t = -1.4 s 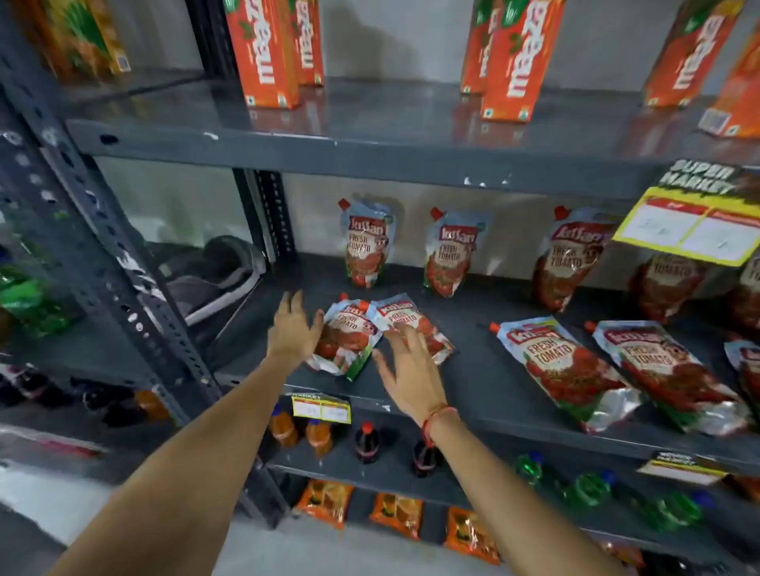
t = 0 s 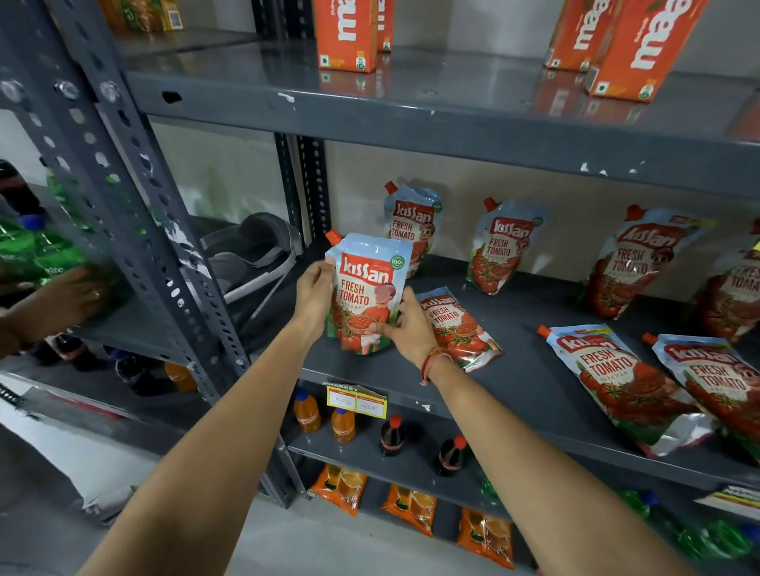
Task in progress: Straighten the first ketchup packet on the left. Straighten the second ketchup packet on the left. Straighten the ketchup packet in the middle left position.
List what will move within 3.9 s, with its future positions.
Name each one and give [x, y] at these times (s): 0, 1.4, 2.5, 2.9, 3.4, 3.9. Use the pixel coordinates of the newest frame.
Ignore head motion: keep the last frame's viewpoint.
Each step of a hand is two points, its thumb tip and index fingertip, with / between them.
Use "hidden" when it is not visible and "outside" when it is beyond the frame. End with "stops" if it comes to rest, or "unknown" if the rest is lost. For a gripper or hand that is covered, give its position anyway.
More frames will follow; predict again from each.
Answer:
small Kissan ketchup pouch: [456, 329] [470, 301] [462, 318] stops
large Kissan ketchup pouch: [622, 386] [622, 386] [620, 382] [610, 383] [618, 381] [675, 335]
left hand: [329, 260]/[342, 270] [435, 282]/[442, 282] [579, 355]/[561, 351] [601, 346]/[555, 358] [607, 349]/[579, 355] [635, 282]/[652, 296]
right hand: [370, 328]/[387, 302] [457, 328]/[484, 311] [646, 354]/[657, 355] [620, 373]/[644, 365] [652, 350]/[650, 351] [707, 300]/[698, 298]

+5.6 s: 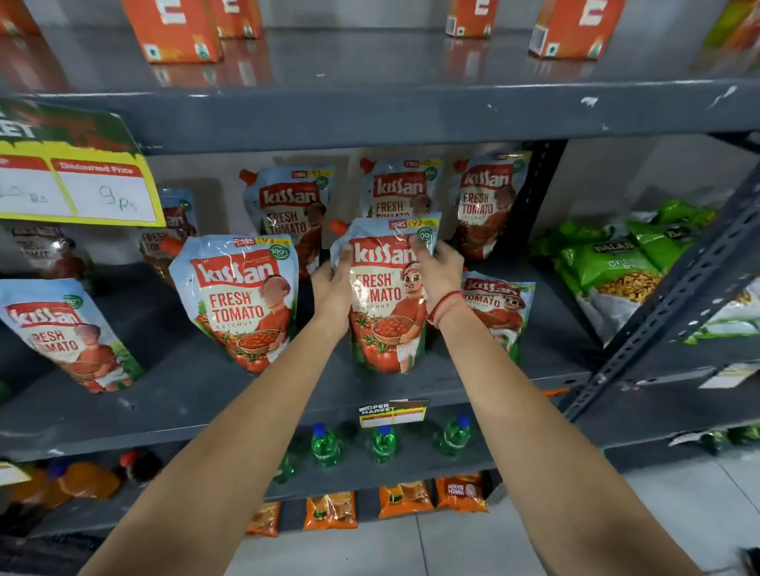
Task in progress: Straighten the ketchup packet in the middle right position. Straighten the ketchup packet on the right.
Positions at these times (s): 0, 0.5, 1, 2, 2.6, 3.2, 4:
large Kissan ketchup pouch: [499, 312] [499, 312] [490, 318] [503, 287] [512, 278] [510, 277] [545, 290]
left hand: [351, 246]/[360, 257] [345, 250]/[331, 247] [488, 310]/[480, 288] [479, 260]/[483, 262] [502, 235]/[505, 248] [504, 341]/[476, 305] [530, 356]/[503, 318]
right hand: [411, 237]/[408, 243] [416, 228]/[422, 229] [500, 304]/[522, 303] [544, 243]/[534, 252] [562, 222]/[549, 232] [530, 287]/[519, 289] [555, 314]/[542, 325]

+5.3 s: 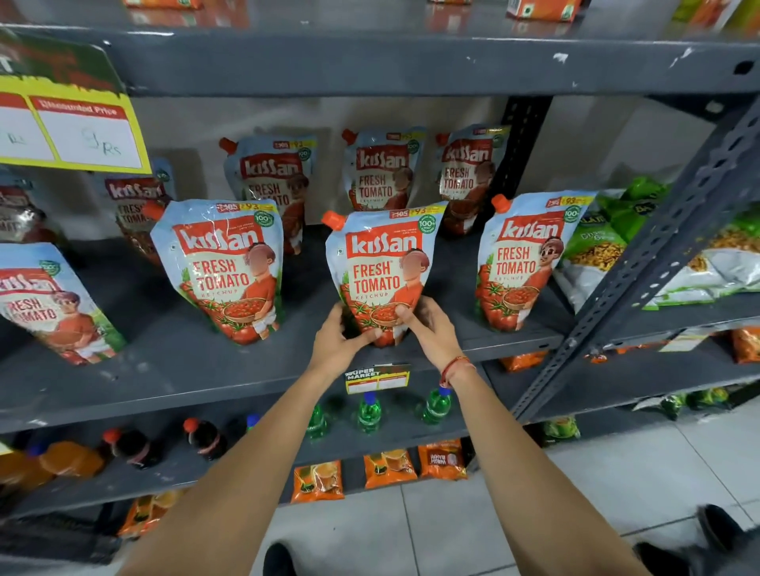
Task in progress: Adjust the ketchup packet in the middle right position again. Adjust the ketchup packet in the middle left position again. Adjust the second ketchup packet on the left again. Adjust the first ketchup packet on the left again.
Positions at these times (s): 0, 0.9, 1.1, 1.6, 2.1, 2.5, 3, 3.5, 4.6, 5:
small Kissan ketchup pouch: [51, 305] [51, 305] [51, 305] [51, 305] [51, 305] [51, 305] [51, 305] [71, 311] [62, 327] [62, 327]
large Kissan ketchup pouch: [224, 268] [224, 268] [224, 268] [242, 282] [250, 294] [250, 293] stops
large Kissan ketchup pouch: [382, 272] [409, 282] stops
left hand: [380, 329]/[357, 300] [205, 315]/[198, 311] [220, 318]/[189, 293] [248, 344]/[233, 315] [253, 354]/[240, 325] [238, 357]/[222, 327] [45, 356]/[6, 338] [80, 362]/[74, 343] outside outside
right hand: [396, 308]/[401, 302] [287, 321]/[314, 297] [248, 315]/[304, 284] [254, 335]/[285, 305] [257, 346]/[293, 314] [259, 353]/[305, 330] [98, 359]/[154, 321] [86, 354]/[119, 332] outside outside

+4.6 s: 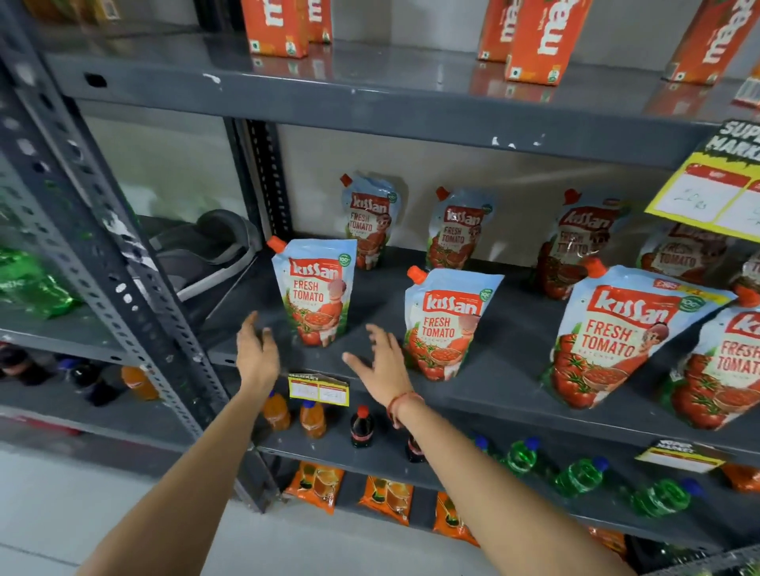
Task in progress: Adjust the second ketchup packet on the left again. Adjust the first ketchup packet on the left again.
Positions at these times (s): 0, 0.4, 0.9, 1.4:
left hand: [264, 328]/[255, 312] [294, 330]/[289, 310] [297, 338]/[293, 319] [295, 335]/[293, 320]
right hand: [344, 354]/[364, 326] [334, 335]/[345, 317] [339, 345]/[348, 333] [360, 337]/[356, 326]

